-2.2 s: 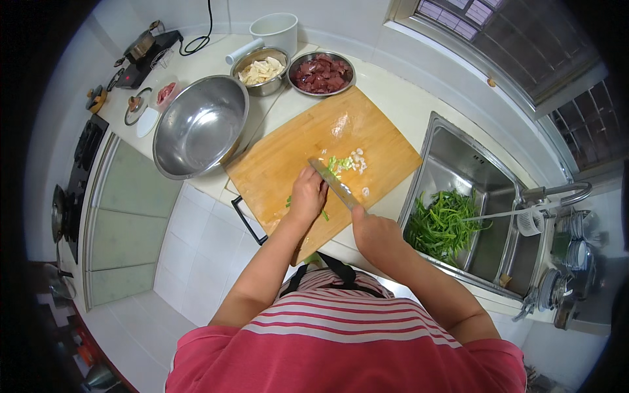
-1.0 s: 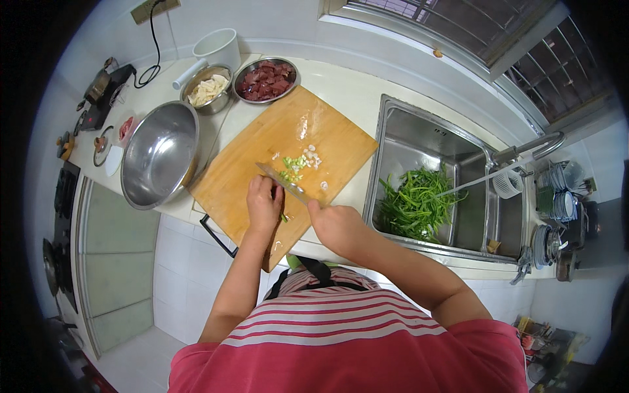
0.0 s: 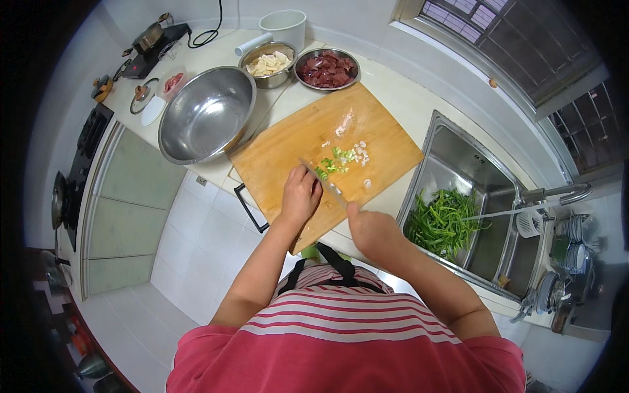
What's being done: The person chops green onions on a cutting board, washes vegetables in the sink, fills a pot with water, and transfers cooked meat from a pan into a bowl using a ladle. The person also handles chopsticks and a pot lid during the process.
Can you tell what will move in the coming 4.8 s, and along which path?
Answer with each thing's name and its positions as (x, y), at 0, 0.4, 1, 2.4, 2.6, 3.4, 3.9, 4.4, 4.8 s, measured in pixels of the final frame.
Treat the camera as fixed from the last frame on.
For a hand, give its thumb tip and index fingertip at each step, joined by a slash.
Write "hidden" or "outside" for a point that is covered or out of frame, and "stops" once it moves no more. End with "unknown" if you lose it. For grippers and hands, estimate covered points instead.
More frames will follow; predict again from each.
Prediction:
cleaver with wooden handle: (324, 182) (329, 175) (320, 187) (315, 185) (304, 186) (333, 156) (368, 145) (376, 153) (376, 153)
bunch of green onions: (321, 173) (321, 173) (316, 176) (306, 186) (305, 181) (336, 163) stops
left hand: (316, 183)/(317, 176) (314, 182)/(312, 178) (311, 186)/(307, 181) (301, 194)/(297, 190) (301, 195)/(298, 192) (295, 182)/(294, 179) (304, 170)/(302, 170) (483, 282)/(490, 279) (542, 283)/(542, 284)
right hand: (354, 223)/(357, 218) (355, 216)/(358, 212) (351, 224)/(353, 219) (351, 223)/(352, 219) (337, 222)/(338, 218) (358, 192)/(360, 186) (379, 174)/(390, 164) (484, 320)/(483, 317) (509, 346)/(511, 344)

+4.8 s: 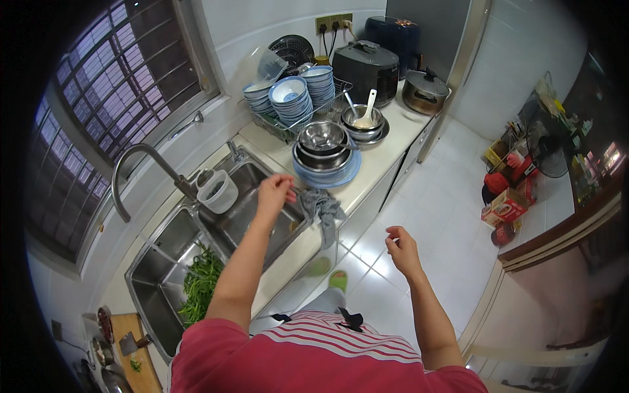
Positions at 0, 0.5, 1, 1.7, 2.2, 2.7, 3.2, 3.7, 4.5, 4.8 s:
shallow steel bowl: hidden (361, 141) (361, 141) (367, 143) (379, 157) (399, 173) (390, 175) (375, 183) (387, 187) (390, 203)
small steel bowl: (363, 120) (363, 120) (359, 123) (371, 124) (380, 143) (402, 155) (411, 140) (372, 115) (367, 114) (367, 114)
cream plastic ladle: (366, 117) (366, 117) (366, 117) (376, 119) (388, 127) (404, 138) (415, 120) (389, 93) (409, 119) (401, 90)
long metal spoon: (352, 107) (352, 107) (352, 107) (358, 114) (361, 139) (376, 142) (395, 132) (372, 99) (382, 147) (386, 187)
left hand: (288, 181)/(293, 179) (281, 162)/(281, 162) (359, 220)/(359, 222) (358, 137)/(348, 144) (375, 167)/(355, 160) (381, 162)/(380, 164) (388, 157)/(379, 154) (369, 186)/(365, 183) (373, 189)/(372, 187) (382, 214)/(380, 209)
right hand: (387, 239)/(389, 231) (384, 126)/(390, 123) (369, 129)/(366, 129) (373, 119)/(365, 120) (367, 126)/(351, 129) (375, 144)/(364, 147) (395, 133)/(391, 133) (373, 94)/(371, 94) (375, 119)/(365, 127) (372, 82)/(366, 91)

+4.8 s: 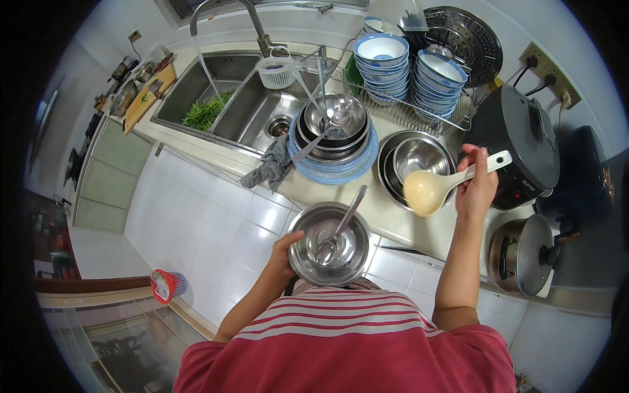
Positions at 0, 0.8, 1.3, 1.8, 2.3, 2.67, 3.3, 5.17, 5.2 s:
shallow steel bowl: (329, 244) (248, 198) (261, 149) (331, 121) (332, 128) (339, 131) (351, 124) (225, 77) (226, 77)
cream plastic ladle: (439, 186) (419, 154) stops
long metal spoon: (339, 231) (246, 186) (260, 140) (331, 111) (347, 132) (353, 133) (362, 123) (230, 72) (231, 73)
stack of steel bowls with utensils: (333, 126) (333, 125) (347, 132) (429, 159) (452, 178) (455, 181) (467, 178) (332, 128) (332, 128)
blue and white patterned dish: hidden hidden (335, 146) (335, 146) (335, 146) (338, 149) (333, 137) (217, 88) (217, 88)
left hand: (295, 232)/(311, 231) (218, 206)/(231, 197) (232, 158)/(241, 150) (298, 114)/(302, 115) (297, 118)/(300, 122) (297, 130)/(296, 132) (301, 134)/(305, 123) (197, 97)/(201, 92) (197, 96)/(201, 91)
right hand: (482, 152)/(463, 149) (373, 142)/(384, 137) (393, 148)/(390, 153) (462, 189)/(456, 189) (473, 210)/(468, 208) (473, 214)/(469, 213) (483, 212)/(479, 212) (247, 48)/(247, 39) (238, 52)/(236, 43)

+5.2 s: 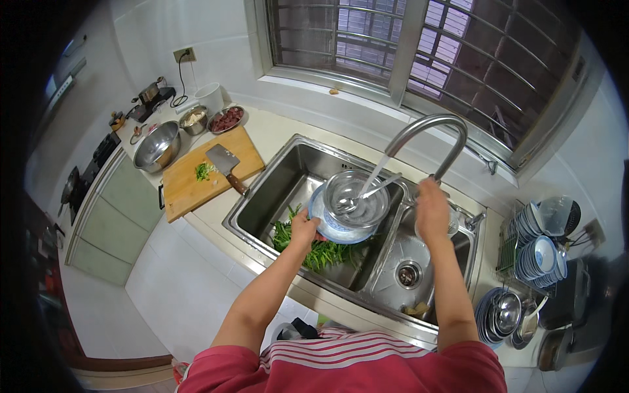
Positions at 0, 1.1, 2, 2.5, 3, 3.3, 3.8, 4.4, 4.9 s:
shallow steel bowl: (356, 199) (370, 202) (360, 210) (378, 204) (417, 227) (432, 252) (428, 260) (422, 261) (421, 262)
long metal spoon: (364, 196) (383, 188) (398, 187) (406, 187) (435, 245) (450, 278) (435, 291) (420, 295) (419, 293)
blue and white patterned dish: (343, 212) (346, 220) (353, 226) (359, 225) (367, 222) (359, 225) (335, 216) (359, 195) (381, 204)
blue and white patterned bowl: hidden hidden hidden hidden hidden hidden (341, 228) (367, 207) (402, 222)
left hand: (318, 219)/(319, 210) (320, 216)/(325, 209) (329, 217)/(332, 211) (336, 222)/(333, 215) (366, 198)/(369, 193) (373, 196)/(372, 198) (317, 219)/(317, 223) (345, 203)/(350, 204) (364, 182)/(370, 168)
right hand: (420, 199)/(420, 185) (384, 176)/(390, 182) (373, 217)/(378, 219) (394, 199)/(405, 189) (435, 237)/(440, 234) (437, 268)/(440, 267) (433, 277)/(436, 278) (427, 279)/(432, 279) (427, 281)/(434, 281)

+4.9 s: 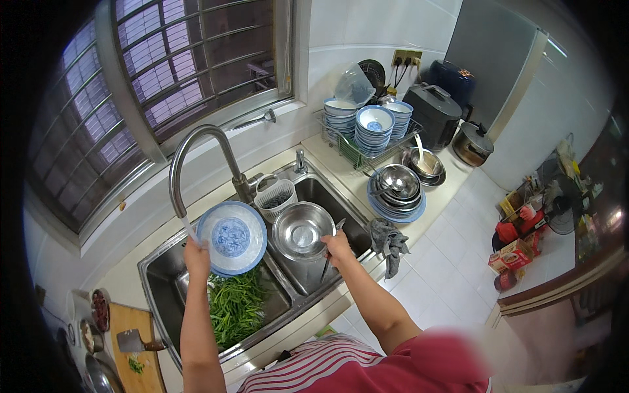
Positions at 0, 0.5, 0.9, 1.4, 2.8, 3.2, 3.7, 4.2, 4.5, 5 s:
shallow steel bowl: (304, 231) (297, 225) (289, 204) (300, 178) (288, 244) (255, 268) (129, 322) (106, 356) (111, 354) (102, 382)
long metal spoon: (331, 248) (328, 211) (320, 186) hidden hidden hidden (153, 347) (105, 344) (108, 340) hidden
blue and white patterned dish: (231, 238) (212, 256) (178, 261) (160, 266) (145, 309) (104, 379) (110, 372) (110, 389) stops
blue and white patterned bowl: (255, 231) (295, 207) (278, 189) (279, 187) (277, 259) (244, 285) hidden hidden hidden hidden
left hand: (203, 241)/(195, 228) (190, 257)/(196, 238) (168, 274)/(167, 250) (165, 291)/(155, 264) (153, 338)/(142, 329) (111, 392)/(112, 387) (113, 381)/(115, 385) unknown
right hand: (322, 237)/(327, 231) (323, 216)/(323, 201) (308, 191)/(307, 180) (304, 181)/(297, 182) (293, 262)/(286, 265) (262, 274)/(261, 271) (124, 329)/(122, 323) (98, 348)/(99, 345) (104, 348)/(107, 347) unknown

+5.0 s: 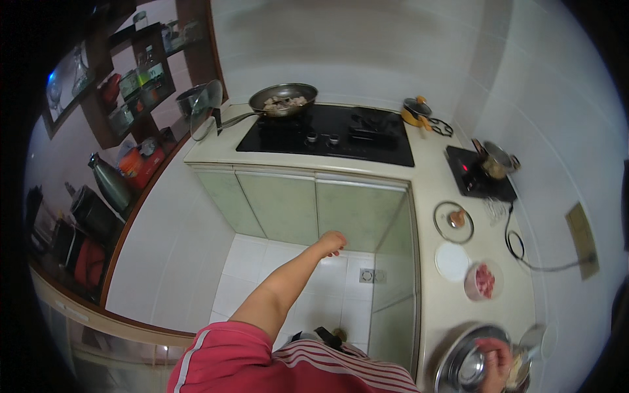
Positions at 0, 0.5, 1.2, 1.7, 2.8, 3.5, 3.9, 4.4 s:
left hand: (346, 242)/(343, 244) (324, 141)/(311, 142) (307, 149)/(313, 150) (340, 174)/(346, 168) outside unknown
right hand: (488, 352)/(488, 344) (366, 288)/(371, 289) (399, 208)/(406, 208) (454, 187)/(474, 187) (225, 346)/(221, 343) outside unknown

